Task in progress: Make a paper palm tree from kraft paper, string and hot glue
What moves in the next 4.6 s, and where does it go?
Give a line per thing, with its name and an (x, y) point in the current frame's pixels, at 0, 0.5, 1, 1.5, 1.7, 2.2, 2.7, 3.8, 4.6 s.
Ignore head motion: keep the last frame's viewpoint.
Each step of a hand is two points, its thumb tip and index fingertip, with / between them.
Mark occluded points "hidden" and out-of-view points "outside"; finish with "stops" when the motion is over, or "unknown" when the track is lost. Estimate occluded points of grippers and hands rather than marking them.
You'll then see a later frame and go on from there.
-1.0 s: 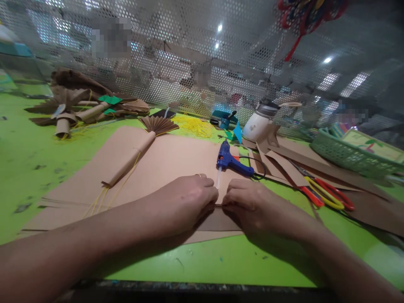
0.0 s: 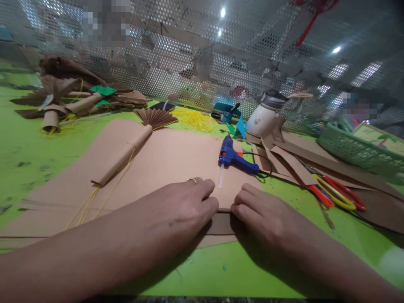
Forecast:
small pleated kraft paper piece: (223, 221) (218, 219) (217, 220) (223, 211) (223, 215) (227, 219) (226, 211) (222, 207) (259, 250)
left hand: (206, 211)/(207, 222) (204, 199)/(206, 209) (221, 206)/(201, 226) (221, 212)/(205, 223) (217, 215)/(203, 225) (218, 219)/(207, 226) unknown
right hand: (236, 223)/(241, 232) (237, 221)/(240, 233) (241, 215)/(229, 212) (233, 212)/(230, 210) (234, 211)/(231, 219) (238, 217)/(233, 223) (243, 208)/(236, 216) (240, 201)/(238, 211) (263, 241)/(250, 232)

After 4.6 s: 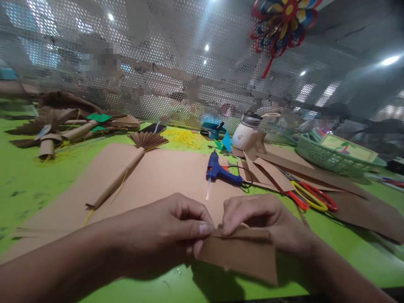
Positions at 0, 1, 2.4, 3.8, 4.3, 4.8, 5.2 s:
small pleated kraft paper piece: (235, 251) (210, 228) (212, 229) (214, 225) (215, 229) (212, 228) (211, 225)
left hand: (221, 234)/(209, 251) (206, 214)/(200, 225) (193, 219)/(193, 230) (209, 219)/(208, 233) (207, 223)/(207, 235) (205, 222)/(196, 240) (195, 219)/(188, 234)
right hand: (238, 243)/(227, 236) (217, 220)/(216, 224) (231, 226)/(235, 235) (226, 221)/(224, 231) (220, 230)/(216, 231) (223, 224)/(227, 239) (227, 213)/(236, 232)

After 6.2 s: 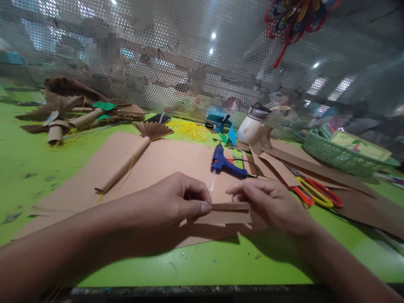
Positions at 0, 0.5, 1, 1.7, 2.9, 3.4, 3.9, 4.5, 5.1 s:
small pleated kraft paper piece: (218, 213) (239, 231) (219, 215) (212, 218) (211, 218) (213, 218) (206, 209) (214, 214) (213, 209)
left hand: (216, 214)/(209, 222) (236, 234)/(229, 247) (225, 204)/(224, 211) (209, 209)/(207, 219) (195, 209)/(194, 222) unknown
right hand: (240, 192)/(229, 198) (241, 244)/(228, 228) (225, 214)/(226, 225) (219, 211)/(215, 217) (226, 216)/(221, 222) (227, 220)/(224, 226) (230, 214)/(217, 205) (226, 210)/(219, 204) (228, 209)/(225, 218)

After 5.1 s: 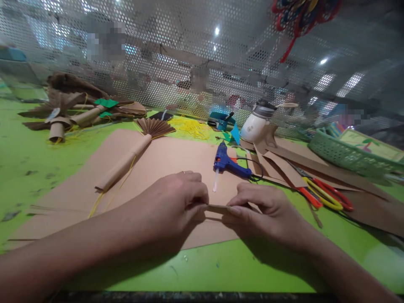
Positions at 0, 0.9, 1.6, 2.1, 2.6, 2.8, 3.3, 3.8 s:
small pleated kraft paper piece: (216, 210) (220, 218) (220, 218) (220, 210) (244, 235) (241, 222) (217, 212) (217, 209)
left hand: (201, 207)/(201, 219) (221, 217)/(216, 229) (211, 213)/(201, 229) (208, 206)/(190, 223) (232, 232)/(224, 252) (238, 230)/(233, 253) (213, 210)/(216, 219) (214, 206)/(210, 218)
right hand: (232, 210)/(229, 219) (224, 216)/(225, 225) (231, 214)/(226, 212) (235, 206)/(229, 206) (254, 244)/(232, 229) (244, 227)/(240, 231) (223, 211)/(219, 218) (223, 211)/(219, 216)

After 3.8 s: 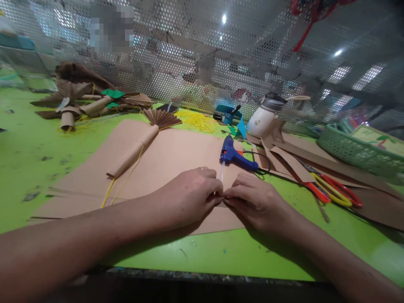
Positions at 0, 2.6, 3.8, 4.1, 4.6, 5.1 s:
small pleated kraft paper piece: (223, 199) (224, 194) (227, 200) (229, 197) (227, 204) (236, 199)
left hand: (220, 196)/(215, 207) (226, 188)/(216, 216) (216, 205)/(212, 217) (224, 202)/(212, 211) (229, 210)/(214, 228) (236, 200)/(224, 214)
right hand: (229, 201)/(225, 205) (245, 199)/(241, 208) (237, 195)/(248, 212) (241, 189)/(253, 205) (237, 198)/(251, 211) (243, 188)/(266, 207)

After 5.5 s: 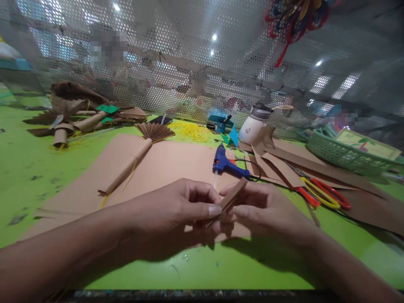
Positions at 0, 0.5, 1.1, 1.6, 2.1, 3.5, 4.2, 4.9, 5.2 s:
small pleated kraft paper piece: (227, 203) (227, 216) (234, 211) (215, 211) (215, 209) (216, 211) (220, 211) (224, 212) (225, 212)
left hand: (227, 213)/(224, 219) (230, 218)/(224, 242) (222, 201)/(224, 215) (209, 211)/(211, 218) (210, 207)/(209, 216) (212, 208)/(215, 215) (217, 209)/(208, 219) (214, 212)/(208, 219) (215, 212)/(208, 219)
right hand: (236, 212)/(225, 202) (235, 213)/(228, 215) (230, 207)/(230, 219) (218, 216)/(218, 216) (223, 210)/(222, 215) (219, 212)/(217, 220) (225, 213)/(225, 221) (233, 213)/(239, 221) (236, 215)/(240, 222)

